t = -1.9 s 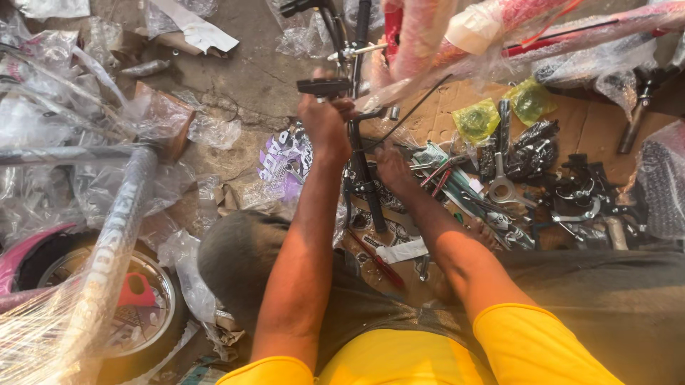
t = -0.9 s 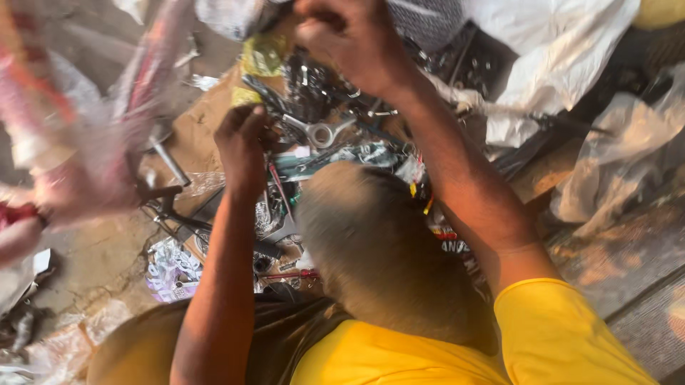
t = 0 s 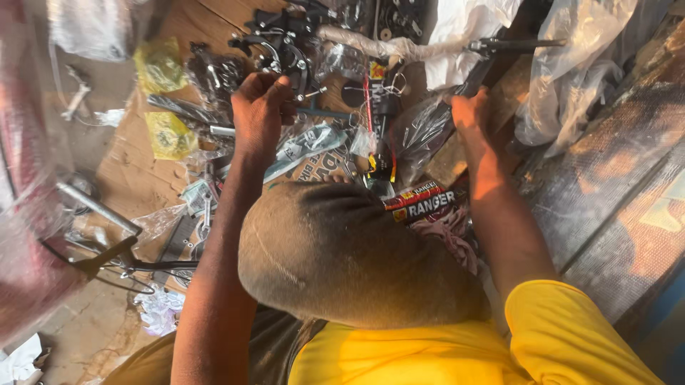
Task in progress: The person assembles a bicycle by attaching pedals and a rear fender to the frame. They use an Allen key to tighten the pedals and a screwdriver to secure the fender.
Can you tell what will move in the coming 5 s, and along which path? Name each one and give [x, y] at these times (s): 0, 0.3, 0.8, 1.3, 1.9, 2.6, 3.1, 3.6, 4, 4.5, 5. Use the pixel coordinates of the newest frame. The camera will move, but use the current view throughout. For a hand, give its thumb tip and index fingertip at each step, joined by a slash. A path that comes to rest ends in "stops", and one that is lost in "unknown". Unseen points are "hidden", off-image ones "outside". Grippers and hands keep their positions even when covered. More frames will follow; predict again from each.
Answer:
black fender with red reflector: [487, 75] [448, 99] [499, 88] [331, 164] [142, 250] [164, 297] [162, 269] [176, 278] [189, 279] [192, 279] [180, 316]
long clear plastic bag: [460, 102] [432, 111] [501, 78] [314, 156] [87, 251] [112, 296] [104, 273] [110, 276] [87, 261] [106, 253] [89, 326]
left hand: [282, 78]/[284, 81] [243, 94]/[247, 95] [166, 150]/[174, 143] [92, 256]/[103, 238] [78, 307]/[68, 276] [96, 271]/[36, 258] [57, 281]/[49, 283] [89, 271]/[78, 288] [114, 295]/[84, 311] [113, 298]/[98, 310] [41, 342]/[19, 363]
right hand: [449, 88]/[467, 83] [437, 76]/[443, 76] [542, 82]/[528, 57] [510, 166]/[473, 144] [219, 260]/[217, 258] [38, 271]/[24, 273] [78, 243]/[73, 242] [29, 242]/[42, 238] outside/[19, 184] outside/[1, 131] [106, 314]/[18, 316]

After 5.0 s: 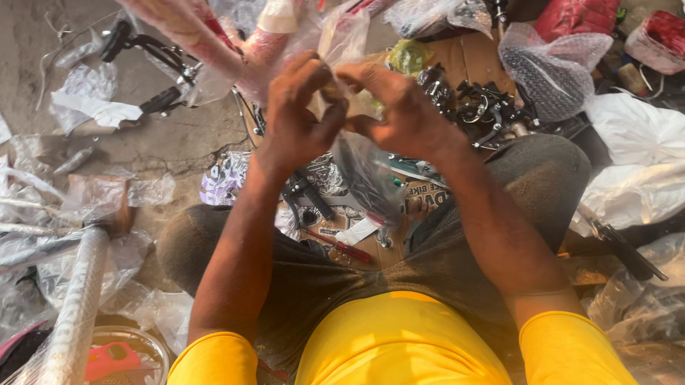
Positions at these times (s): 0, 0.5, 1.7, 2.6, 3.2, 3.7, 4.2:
black fender with red reflector: [366, 171] [382, 171] [428, 49] [399, 98] [380, 129] [379, 123] [379, 123]
long clear plastic bag: [351, 118] [406, 112] [436, 35] [429, 107] [559, 85] outside hidden
left hand: [341, 96]/[330, 93] [401, 128]/[401, 106] [427, 116]/[415, 71] [423, 88]/[415, 76] [404, 146]/[404, 125] [404, 82]/[406, 75] [390, 118]/[387, 107]
right hand: [339, 126]/[333, 75] [375, 108]/[408, 74] [399, 104]/[437, 76] [454, 87]/[448, 69] [457, 75]/[439, 70] outside [617, 171]/[631, 151]

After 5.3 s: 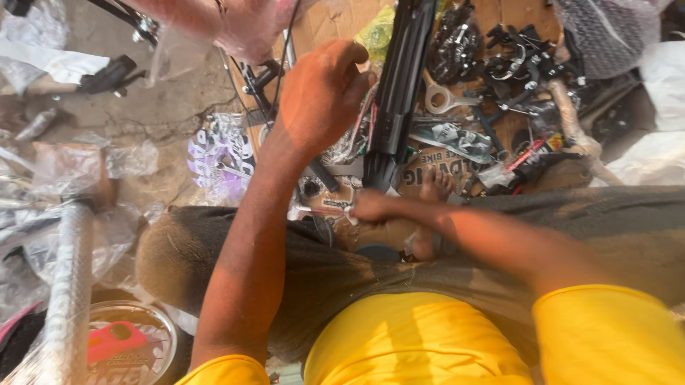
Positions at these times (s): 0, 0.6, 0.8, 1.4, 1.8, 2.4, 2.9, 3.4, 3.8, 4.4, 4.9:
black fender with red reflector: [398, 91] [398, 91] [398, 91] [395, 75] [389, 71] [376, 67] [348, 81] [356, 89] [357, 89] [352, 87] [377, 70]
plain black fender: [393, 112] [393, 112] [393, 112] [382, 94] [367, 97] [287, 132] stops
red-handled screwdriver: [359, 212] [420, 117] [407, 116] [374, 139] [370, 112] [448, 39] [428, 50] [424, 47] [419, 72] [412, 72] [456, 44]
left hand: [367, 76]/[360, 61] [369, 91]/[364, 77] [367, 90]/[362, 76] [347, 104]/[344, 86] [331, 95]/[329, 79] [387, 86]/[384, 36] [348, 55]/[333, 9] [355, 68]/[349, 24] [357, 49]/[348, 18] [352, 47]/[347, 16] [382, 63]/[371, 28]
right hand: [353, 215]/[364, 222] [399, 128]/[416, 122] [387, 127]/[395, 129] [391, 142]/[377, 137] [382, 120]/[380, 114] [419, 64]/[415, 45] [388, 64]/[382, 45] [368, 51]/[362, 42] [372, 76]/[364, 18] [363, 73]/[361, 51] [423, 26]/[403, 4]

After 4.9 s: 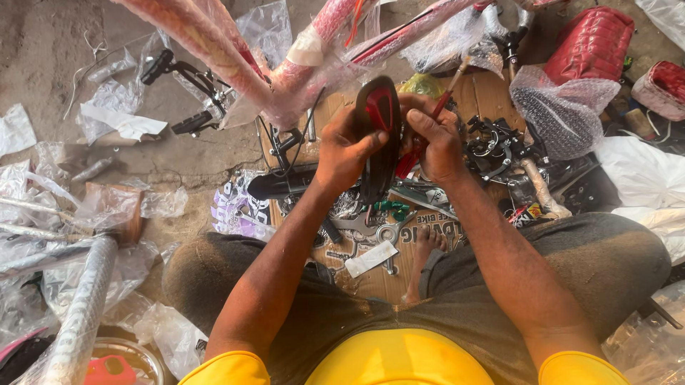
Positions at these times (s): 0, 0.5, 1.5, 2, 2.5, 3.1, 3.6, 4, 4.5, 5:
black fender with red reflector: [380, 139] [387, 135] [383, 142] [393, 145] [353, 150] [369, 144] [525, 85] [486, 90] [363, 95] [340, 90]
red-handled screwdriver: [430, 123] [428, 119] [418, 118] [450, 109] [488, 99] [450, 119] [597, 99] [539, 117] [450, 142] [430, 135]
left hand: [383, 135]/[376, 114] [386, 134]/[382, 123] [369, 126]/[374, 107] [386, 140]/[385, 120] [403, 159]/[409, 129] [409, 160]/[416, 137] [371, 136]/[360, 106] [266, 96]/[230, 57] [341, 111]/[324, 97] [357, 105]/[349, 95]
right hand: [411, 113]/[398, 100] [402, 119]/[401, 88] [380, 120]/[384, 91] [392, 117]/[400, 94] [493, 73]/[462, 88] [419, 140]/[414, 78] [680, 55]/[644, 22] [639, 73]/[571, 64] [487, 94]/[455, 114] [415, 145]/[424, 121]

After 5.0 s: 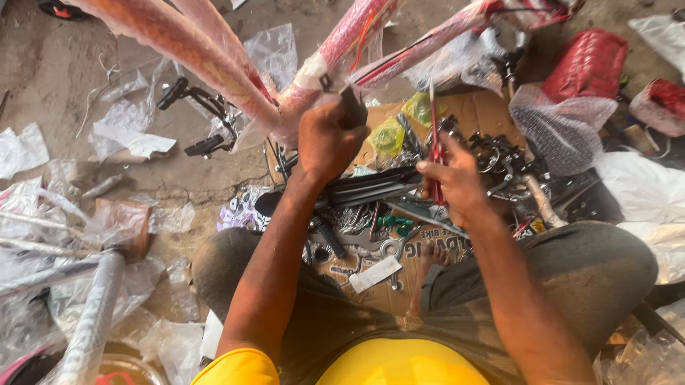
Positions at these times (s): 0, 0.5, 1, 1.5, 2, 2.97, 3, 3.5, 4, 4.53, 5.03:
black fender with red reflector: [348, 112] [349, 126] [340, 129] [336, 127] [338, 128] [333, 125] [333, 125] [335, 123] [337, 122] [330, 115] [468, 163]
red-handled screwdriver: [436, 155] [436, 159] [429, 176] [420, 172] [417, 170] [416, 173] [416, 173] [413, 167] [409, 162] [423, 161] [455, 111]
left hand: [365, 127]/[357, 117] [363, 133]/[357, 122] [358, 137]/[349, 127] [349, 136]/[342, 125] [347, 136]/[341, 126] [344, 131]/[334, 111] [344, 131]/[335, 111] [345, 132]/[341, 115] [343, 130]/[339, 121] [331, 109]/[330, 104] [433, 133]/[447, 128]
right hand: [421, 165]/[430, 141] [448, 191]/[453, 155] [452, 215]/[456, 173] [446, 206]/[437, 171] [441, 201]/[425, 169] [435, 205]/[435, 168] [434, 204]/[435, 167] [442, 188]/[427, 163] [428, 184]/[414, 158] [452, 178]/[438, 153] [458, 149]/[465, 118]

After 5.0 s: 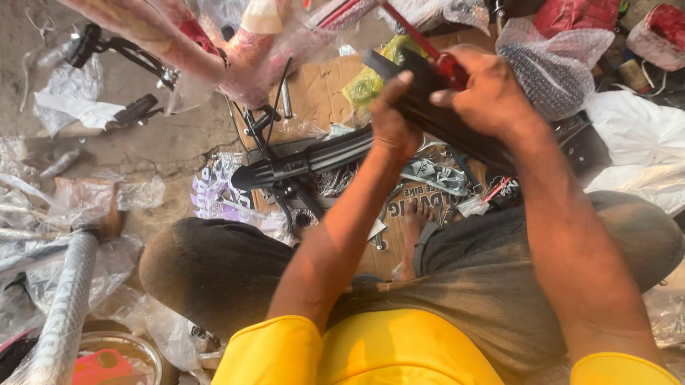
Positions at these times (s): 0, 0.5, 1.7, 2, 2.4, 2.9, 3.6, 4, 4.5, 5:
black fender with red reflector: [444, 112] [412, 172] [422, 138] [408, 139] [364, 105] [298, 77] [295, 70] [289, 75] stops
plain black fender: [316, 158] [316, 158] [284, 106] [214, 36] outside outside outside outside outside outside
red-handled screwdriver: [428, 51] [481, 109] [368, 35] [380, 22] outside [346, 15] [346, 63] [345, 59] [344, 66] [345, 70]
left hand: [404, 80]/[420, 73] [368, 158]/[360, 150] [309, 101]/[317, 97] [304, 74]/[316, 68] [342, 53]/[345, 18] [286, 27]/[268, 4] [280, 11]/outside [277, 15]/outside [279, 12]/outside [274, 16]/outside
right hand: [432, 97]/[440, 60] [485, 136]/[488, 117] [373, 96]/[369, 66] [378, 93]/[356, 41] [374, 61]/[367, 15] [360, 75]/[366, 26] [370, 99]/[374, 68] [371, 99]/[372, 57] [364, 99]/[366, 62] [364, 105]/[356, 65]

